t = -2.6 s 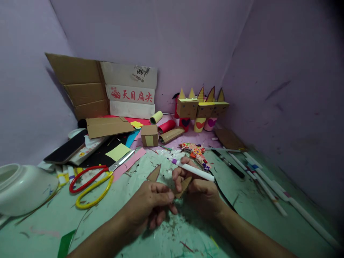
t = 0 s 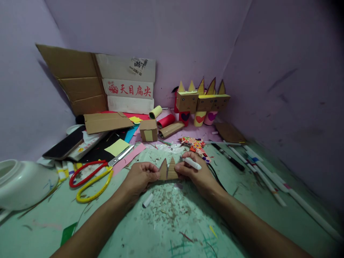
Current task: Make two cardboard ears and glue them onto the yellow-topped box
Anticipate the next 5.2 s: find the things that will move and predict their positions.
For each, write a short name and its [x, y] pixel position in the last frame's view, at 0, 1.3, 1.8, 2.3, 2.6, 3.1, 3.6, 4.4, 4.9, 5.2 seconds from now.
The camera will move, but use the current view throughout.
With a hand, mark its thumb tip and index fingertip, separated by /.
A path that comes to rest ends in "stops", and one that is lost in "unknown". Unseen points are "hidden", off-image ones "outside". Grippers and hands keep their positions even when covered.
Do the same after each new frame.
left hand: [163, 175]/[158, 174] [163, 177]/[160, 176] [161, 181]/[160, 178] [161, 177]/[159, 175] [167, 175]/[161, 177] [169, 175]/[165, 175] [166, 172]/[160, 173] [168, 173]/[164, 175] [169, 176]/[165, 175] [170, 176]/[165, 175]
right hand: [175, 166]/[185, 158] [175, 169]/[184, 159] [175, 172]/[183, 160] [175, 170]/[183, 159] [174, 169]/[185, 160] [173, 170]/[183, 161] [170, 173]/[181, 162] stops

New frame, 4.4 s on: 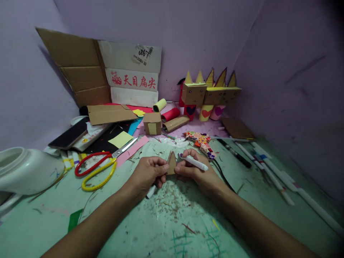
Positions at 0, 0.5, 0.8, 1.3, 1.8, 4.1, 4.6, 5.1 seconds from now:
white marker with purple tip: [196, 163] [196, 164] [195, 164] [196, 161] [198, 162] [212, 163] [217, 160] [215, 169]
brown cardboard triangle ear: [171, 164] [172, 164] [172, 163] [170, 163] [170, 164] [179, 170] [183, 165] [178, 172]
scissors with red and yellow handles: [111, 158] [111, 158] [111, 158] [111, 158] [111, 158] [110, 158] [130, 165] [159, 176]
left hand: [172, 166]/[168, 168] [173, 169]/[168, 168] [174, 169]/[169, 169] [172, 169]/[167, 168] [174, 169]/[168, 167] [107, 164]/[113, 154] unknown
right hand: [175, 169]/[185, 157] [176, 169]/[186, 157] [175, 169]/[186, 157] [179, 166]/[184, 156] [179, 168]/[185, 156] [186, 163]/[200, 155] [190, 160]/[206, 153] [187, 167]/[204, 158]

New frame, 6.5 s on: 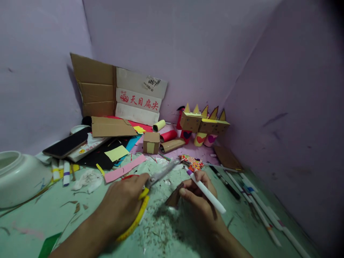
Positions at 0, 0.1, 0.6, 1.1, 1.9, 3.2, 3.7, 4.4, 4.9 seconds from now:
white marker with purple tip: [207, 193] [206, 190] [201, 190] [192, 188] [201, 186] [198, 197] [193, 199] [196, 193] [195, 195]
brown cardboard triangle ear: hidden hidden hidden [163, 189] [175, 186] [165, 190] stops
scissors with red and yellow handles: [144, 188] [132, 176] [114, 170] stops
left hand: [141, 192]/[149, 186] [129, 182]/[134, 176] [119, 166]/[116, 160] [161, 193]/[158, 200] [151, 209]/[141, 213] [162, 202]/[162, 206] [163, 202]/[162, 206] [164, 199]/[162, 205] [166, 200]/[163, 205]
right hand: [181, 190]/[197, 183] [181, 189]/[195, 182] [179, 188]/[191, 181] [173, 188]/[184, 179] [182, 181]/[193, 176] [178, 192]/[178, 195] [175, 195]/[174, 196] [178, 188]/[178, 190] [177, 190]/[176, 193]

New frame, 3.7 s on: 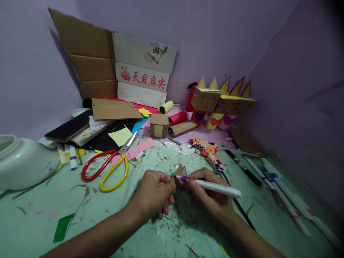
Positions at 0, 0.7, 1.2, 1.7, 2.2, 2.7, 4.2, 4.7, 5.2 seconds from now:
white marker with purple tip: [211, 186] [215, 180] [213, 183] [216, 178] [218, 176] [217, 181] [205, 186] [208, 176] [213, 172]
brown cardboard triangle ear: [178, 175] [177, 178] [178, 177] [178, 178] [179, 176] [177, 177] [178, 175] [179, 179] [184, 170]
left hand: [174, 187]/[174, 192] [175, 185]/[174, 190] [177, 185]/[175, 191] [176, 185]/[174, 190] [176, 185]/[174, 191] [176, 185]/[174, 190] [174, 187]/[174, 189] [178, 187]/[175, 188] [186, 178]/[178, 170]
right hand: [189, 181]/[188, 183] [193, 174]/[192, 176] [191, 176]/[190, 179] [195, 171]/[194, 174] [198, 166]/[196, 169] [196, 172]/[194, 174] [186, 182]/[186, 188] [187, 175]/[194, 161] [194, 168]/[201, 158]

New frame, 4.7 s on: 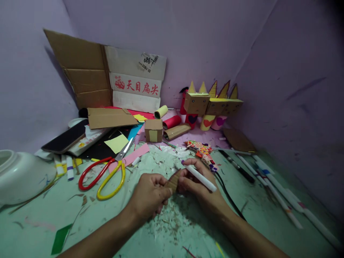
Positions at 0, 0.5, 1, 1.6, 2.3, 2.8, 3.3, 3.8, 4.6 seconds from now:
white marker with purple tip: [200, 177] [205, 173] [204, 171] [206, 184] [201, 188] [201, 186] [204, 183] [199, 187] [209, 177]
brown cardboard triangle ear: [173, 182] [177, 173] [172, 172] [171, 172] [172, 170] [172, 170] [172, 170] [172, 170] [171, 173]
left hand: [173, 190]/[170, 191] [179, 181]/[173, 174] [175, 179]/[173, 196] [174, 178]/[174, 199] [172, 180]/[171, 198] [172, 179]/[172, 200] [174, 178]/[174, 200] [171, 181]/[172, 198] [174, 178]/[174, 201]
right hand: [180, 178]/[186, 164] [186, 170]/[194, 160] [188, 163]/[189, 159] [185, 177]/[181, 176] [180, 182]/[176, 183] [180, 179]/[177, 180] [184, 175]/[180, 176] [179, 180]/[176, 183] [189, 168]/[187, 167]

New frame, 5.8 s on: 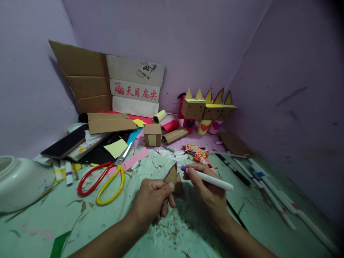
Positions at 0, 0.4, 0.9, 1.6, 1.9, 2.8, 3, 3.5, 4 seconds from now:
white marker with purple tip: [208, 178] [201, 178] [202, 177] [191, 182] [215, 171] [204, 182] [207, 180] [206, 180] [204, 180]
brown cardboard triangle ear: [179, 187] [179, 187] [174, 191] [167, 196] stops
brown cardboard triangle ear: [171, 176] [174, 176] [176, 179] [174, 186] [177, 188] stops
left hand: [174, 182]/[174, 204] [176, 182]/[175, 205] [180, 191]/[175, 207] [173, 189]/[168, 190] [169, 189]/[167, 191] stops
right hand: [189, 170]/[186, 170] [182, 175]/[187, 164] [182, 180]/[188, 168] [172, 189]/[177, 175] [201, 168]/[191, 168] [186, 179]/[181, 178] [187, 178]/[183, 177] [187, 178]/[182, 176] [185, 180]/[181, 183]

